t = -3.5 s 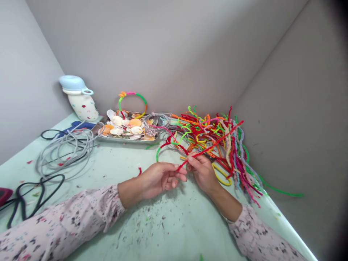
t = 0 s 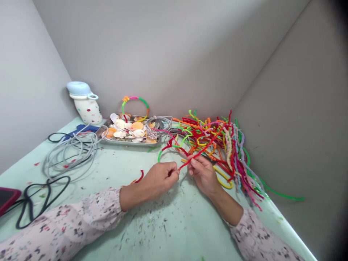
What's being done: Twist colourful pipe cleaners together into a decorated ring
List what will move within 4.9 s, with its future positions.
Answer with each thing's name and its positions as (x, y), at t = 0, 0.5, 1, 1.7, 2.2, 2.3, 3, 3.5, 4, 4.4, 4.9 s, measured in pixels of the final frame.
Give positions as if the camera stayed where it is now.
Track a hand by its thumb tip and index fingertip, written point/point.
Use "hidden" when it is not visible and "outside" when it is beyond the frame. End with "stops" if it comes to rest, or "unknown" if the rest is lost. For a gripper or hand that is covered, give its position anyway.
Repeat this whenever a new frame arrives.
left hand: (176, 172)/(172, 179) (176, 176)/(175, 178) (176, 163)/(178, 175) (183, 172)/(182, 178) (176, 179)/(176, 182) (176, 178)/(176, 181) (184, 174)/(185, 181) (180, 174)/(179, 178) (184, 174)/(180, 181) (181, 171)/(178, 181) (178, 172)/(179, 177)
right hand: (192, 160)/(188, 160) (191, 158)/(194, 165) (194, 157)/(194, 160) (194, 157)/(193, 160) (191, 159)/(194, 166) (191, 159)/(195, 165) (194, 156)/(196, 162) (193, 157)/(195, 164) (192, 159)/(188, 158) (193, 157)/(192, 163) (193, 155)/(196, 166)

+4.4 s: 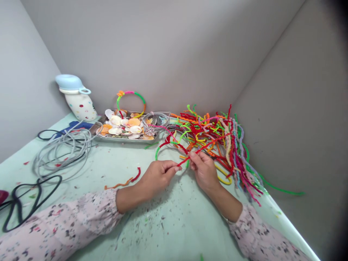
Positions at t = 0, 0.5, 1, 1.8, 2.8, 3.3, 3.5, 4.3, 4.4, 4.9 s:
long red pipe cleaner: (203, 148) (203, 147) (208, 152) (203, 149) (200, 144) (198, 145) (191, 150) (195, 153) (195, 152) (194, 149)
left hand: (179, 168)/(176, 178) (176, 168)/(177, 174) (178, 164)/(182, 169) (169, 173)/(172, 173) (177, 170)/(178, 177) (180, 172)/(179, 177) (183, 166)/(182, 172) (181, 168)/(177, 174) (178, 169)/(175, 172) (181, 165)/(179, 172)
right hand: (192, 153)/(191, 159) (191, 152)/(194, 163) (189, 156)/(185, 154) (188, 152)/(192, 162) (189, 154)/(193, 165) (189, 154)/(193, 165) (185, 158)/(190, 168) (187, 156)/(188, 165) (186, 156)/(189, 166) (190, 157)/(184, 153)

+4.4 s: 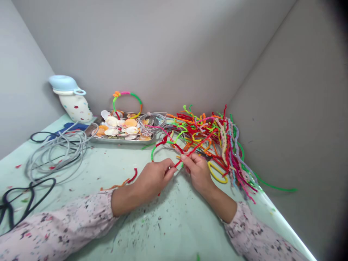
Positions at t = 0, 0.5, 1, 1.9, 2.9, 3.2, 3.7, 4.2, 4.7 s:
long red pipe cleaner: (191, 152) (190, 149) (188, 152) (189, 150) (190, 151) (188, 151) (191, 151) (191, 151) (178, 163)
right hand: (182, 156)/(185, 166) (186, 156)/(181, 153) (184, 158)/(180, 157) (183, 155)/(181, 158) (185, 153)/(190, 163) (183, 154)/(187, 162) (189, 151)/(186, 154) (189, 150)/(190, 160) (179, 160)/(178, 166)

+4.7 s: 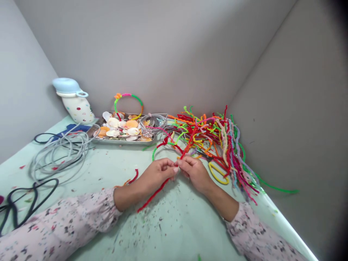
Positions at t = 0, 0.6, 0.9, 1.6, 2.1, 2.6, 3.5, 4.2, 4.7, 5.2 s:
long red pipe cleaner: (178, 164) (178, 167) (178, 167) (177, 169) (177, 169) (167, 181) (165, 185) (160, 185) (160, 187) (156, 187)
left hand: (179, 168)/(177, 172) (178, 168)/(176, 175) (175, 171)/(172, 177) (177, 171)/(178, 175) (171, 176)/(172, 180) (180, 168)/(177, 174) (174, 173)/(173, 178) (176, 171)/(178, 174) (176, 171)/(175, 178) (174, 167)/(174, 173)
right hand: (180, 161)/(179, 167) (183, 157)/(184, 165) (183, 157)/(188, 169) (189, 154)/(186, 155) (186, 153)/(189, 161) (183, 157)/(181, 161) (188, 153)/(194, 164) (194, 149)/(189, 147) (194, 150)/(196, 156) (192, 149)/(191, 154)

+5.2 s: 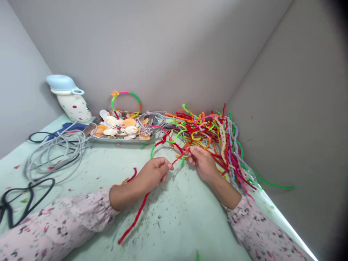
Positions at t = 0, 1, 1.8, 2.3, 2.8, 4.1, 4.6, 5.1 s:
long red pipe cleaner: (154, 186) (141, 202) (139, 204) (137, 204) (138, 205) (152, 202) (153, 199) (164, 183)
left hand: (172, 166)/(173, 171) (174, 165)/(173, 170) (176, 171)/(174, 175) (172, 169)/(174, 171) (175, 168)/(175, 172) (177, 170)/(180, 180) (176, 169)/(180, 179) (174, 162)/(178, 176)
right hand: (191, 147)/(189, 153) (178, 165)/(177, 167) (184, 168)/(183, 171) (180, 167)/(177, 164) (182, 159)/(182, 164) (191, 148)/(192, 152) (194, 147)/(196, 152) (195, 146)/(194, 150)

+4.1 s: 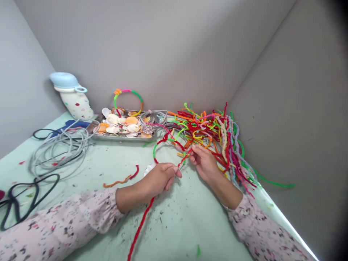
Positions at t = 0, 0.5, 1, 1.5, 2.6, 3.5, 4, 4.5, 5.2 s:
long red pipe cleaner: (154, 198) (155, 196) (165, 180) (181, 162) (192, 150) (206, 139) (205, 139) (202, 142) (205, 140)
left hand: (178, 167)/(182, 178) (178, 166)/(181, 176) (175, 159)/(180, 173) (177, 163)/(179, 171) (177, 163)/(181, 171) (178, 166)/(181, 173) (179, 166)/(180, 173) (176, 160)/(180, 170) (178, 166)/(177, 173)
right hand: (192, 146)/(193, 150) (195, 146)/(197, 150) (196, 144)/(195, 148) (196, 143)/(189, 148) (195, 145)/(191, 148) (192, 147)/(188, 153) (197, 144)/(192, 150) (185, 155)/(181, 156) (182, 161)/(179, 158)

